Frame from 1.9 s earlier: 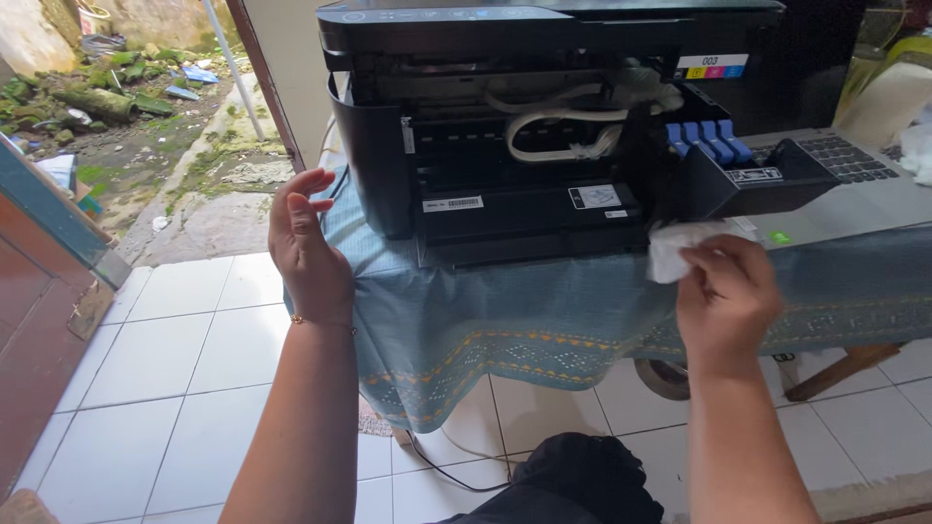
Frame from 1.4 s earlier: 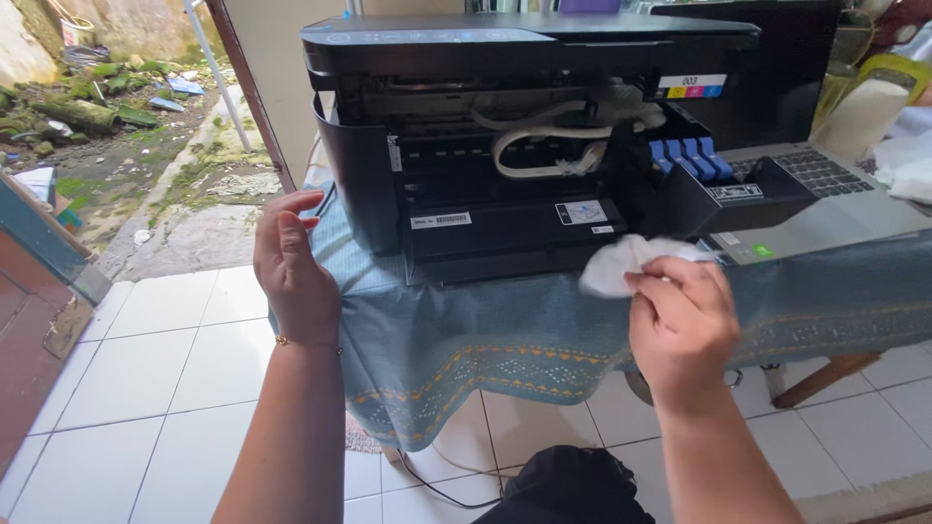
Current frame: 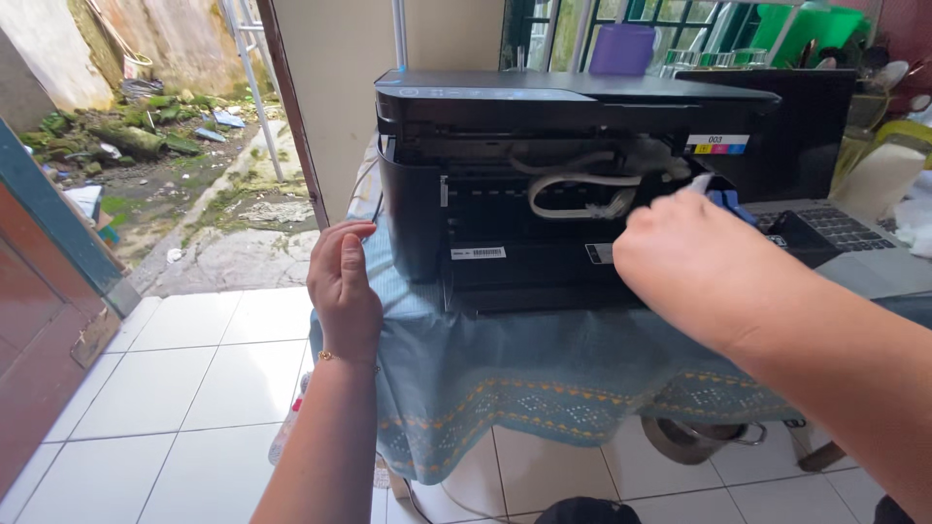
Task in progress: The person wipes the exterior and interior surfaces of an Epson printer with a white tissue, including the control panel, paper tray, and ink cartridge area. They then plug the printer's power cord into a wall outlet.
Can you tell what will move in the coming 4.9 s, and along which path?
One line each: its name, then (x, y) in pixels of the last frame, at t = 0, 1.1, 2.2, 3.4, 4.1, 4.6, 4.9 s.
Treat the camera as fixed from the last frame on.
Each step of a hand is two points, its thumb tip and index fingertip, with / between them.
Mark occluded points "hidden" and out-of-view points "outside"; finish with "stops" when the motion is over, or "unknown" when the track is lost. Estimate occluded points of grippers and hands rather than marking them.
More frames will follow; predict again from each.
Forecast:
white tissue: (699, 185) (757, 117) (752, 134) (745, 152) (764, 143) (874, 157) (838, 306)
left hand: (351, 233)/(371, 227) (411, 126)/(367, 68) (408, 132)/(382, 72) (387, 121)/(383, 115) (407, 171)/(404, 113) (394, 201)/(368, 118) (407, 307)/(388, 263)
right hand: (673, 266)/(662, 255) (732, 149)/(767, 74) (720, 155)/(757, 93) (733, 143)/(735, 124) (726, 149)/(725, 114) (810, 161)/(849, 108) (795, 305)/(863, 257)

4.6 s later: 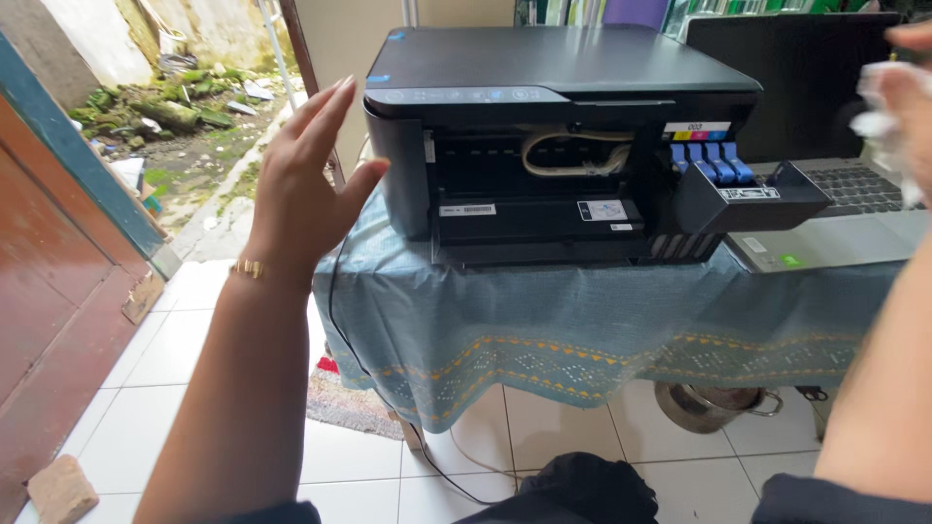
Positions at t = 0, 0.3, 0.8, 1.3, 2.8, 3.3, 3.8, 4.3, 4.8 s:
white tissue: (888, 116) (836, 275) (830, 229) (866, 258) (480, 192) (542, 196) (649, 168) (451, 142) (476, 135)
black printer front cover: (537, 218) (537, 218) (537, 218) (538, 223) (485, 240) (506, 236) (518, 177) (547, 179) (547, 179)
left hand: (382, 172)/(353, 92) (398, 274)/(378, 232) (428, 290)/(414, 248) (445, 273)/(430, 248) (441, 276)/(437, 258) (443, 269)/(438, 252) (451, 150)/(401, 111) (450, 157)/(361, 97) (442, 167)/(369, 101)
right hand: (819, 124)/(864, 64) (791, 274)/(866, 224) (763, 226)/(834, 192) (810, 265)/(855, 251) (531, 216)/(493, 189) (567, 201)/(556, 193) (649, 214)/(636, 178) (477, 166)/(470, 146) (494, 156)/(492, 142)

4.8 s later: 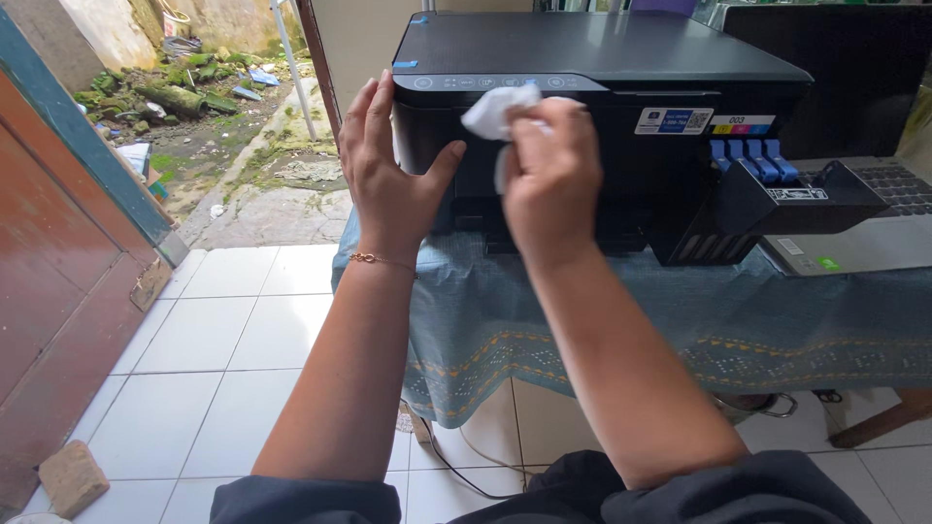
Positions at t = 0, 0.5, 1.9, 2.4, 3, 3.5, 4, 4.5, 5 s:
white tissue: (499, 112) (603, 172) hidden hidden (613, 193) (564, 195) (517, 197) (626, 209) (633, 193)
black printer front cover: (612, 151) (612, 151) (562, 93) (585, 130) (582, 118) stops
left hand: (460, 147)/(384, 73) (457, 189)/(368, 112) (461, 206)/(371, 112) (470, 185)/(362, 55) (474, 107)/outside (463, 105)/outside (441, 89)/outside (449, 82)/outside (452, 81)/outside
right hand: (517, 136)/(516, 121) (618, 182)/(616, 176) (490, 213)/(474, 199) (487, 201)/(495, 195) (584, 223)/(581, 194) (549, 194)/(573, 197) (452, 220)/(476, 204) (532, 211)/(546, 221) (582, 203)/(593, 223)

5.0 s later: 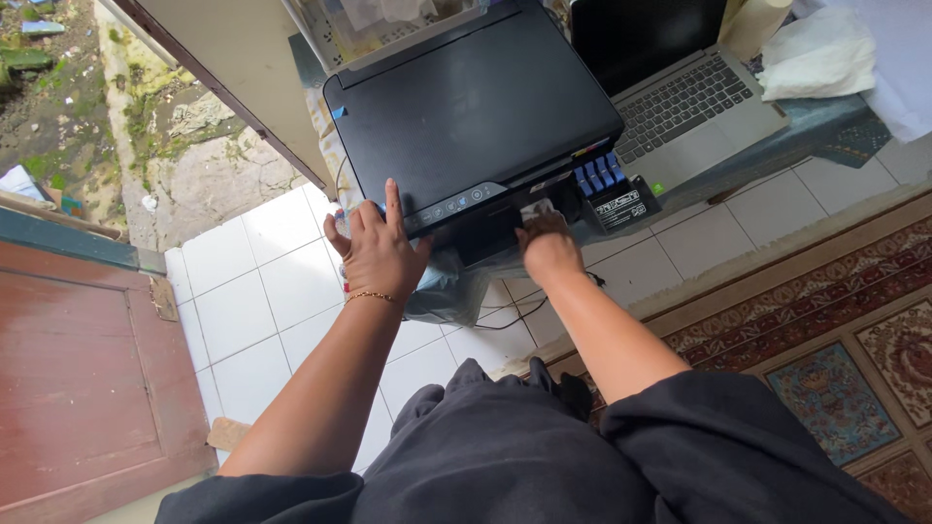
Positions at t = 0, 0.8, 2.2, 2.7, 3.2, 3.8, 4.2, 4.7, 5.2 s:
white tissue: (537, 213) (505, 233) (551, 335) (564, 239) (557, 235) (549, 230) (558, 218) (570, 203) (550, 264)
black printer output tray: (492, 237) (492, 237) (525, 274) stops
left hand: (431, 243)/(387, 185) (431, 243)/(387, 186) (441, 235)/(389, 184) (441, 243)/(391, 188) (440, 240)/(392, 192) (460, 234)/(416, 171) (468, 220)/(442, 170) (470, 232)/(443, 177) (491, 321)/(474, 310)
right hand: (512, 234)/(521, 233) (497, 257)/(498, 252) (553, 305)/(557, 317) (552, 234)/(565, 204) (530, 203)/(540, 152) (534, 218)/(552, 175) (557, 184)/(551, 137) (554, 179)/(563, 142) (572, 274)/(555, 258)

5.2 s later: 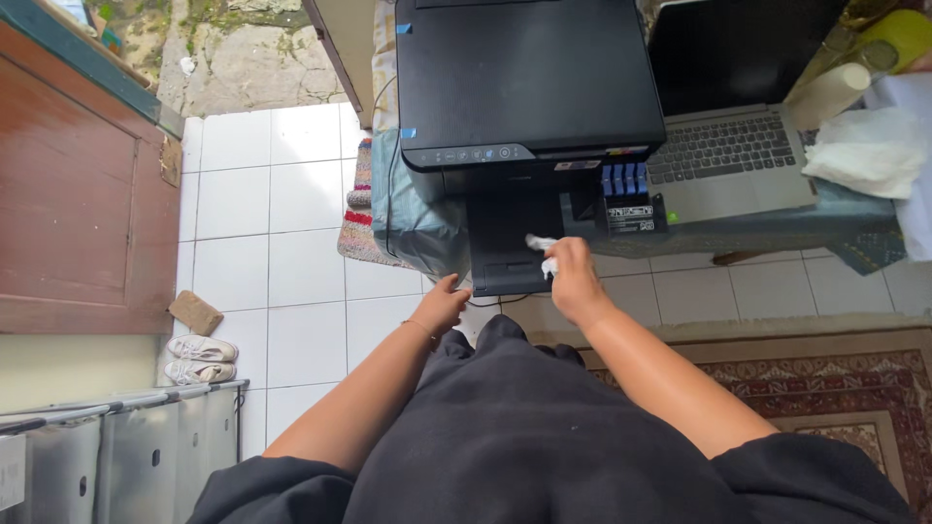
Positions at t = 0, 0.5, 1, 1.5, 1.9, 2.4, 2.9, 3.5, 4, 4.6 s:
white tissue: (545, 253) (529, 243) (514, 234) (477, 212) (507, 205) (498, 208) (533, 223) (505, 241) (464, 236) (457, 243)
left hand: (469, 289)/(456, 273) (475, 303)/(475, 284) (476, 300)/(480, 282) (474, 300)/(479, 282) (475, 301)/(480, 283) (477, 301)/(482, 285) (478, 304)/(479, 285) (481, 291)/(477, 272) (482, 294)/(482, 280) (481, 294)/(482, 280)
right hand: (562, 269)/(551, 250) (519, 222)/(510, 197) (537, 268)/(506, 253) (490, 230)/(476, 217) (523, 222)/(505, 208) (508, 223)/(491, 200) (546, 252)/(525, 237) (506, 275)/(498, 262) (473, 250)/(466, 240) (473, 264)/(467, 261)

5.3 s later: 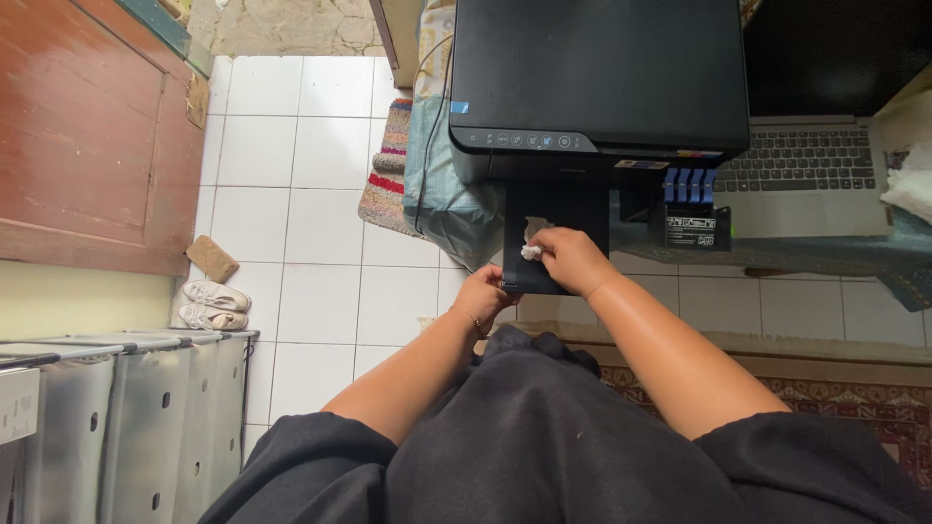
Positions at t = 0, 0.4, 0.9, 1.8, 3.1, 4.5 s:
white tissue: (534, 239) (552, 271) (544, 251) (547, 275) (547, 272) (634, 315)
black printer output tray: (556, 237) (557, 238) (557, 243) (558, 242) (560, 243) (594, 256)
left hand: (514, 295)/(512, 274) (507, 285)/(510, 267) (526, 302)/(528, 290) (524, 301)/(529, 287) (521, 303)/(527, 290) (601, 312)/(596, 300)
right hand: (540, 251)/(532, 243) (557, 284)/(553, 275) (548, 260)/(540, 249) (553, 301)/(544, 293) (541, 299)/(532, 294) (683, 288)/(689, 273)

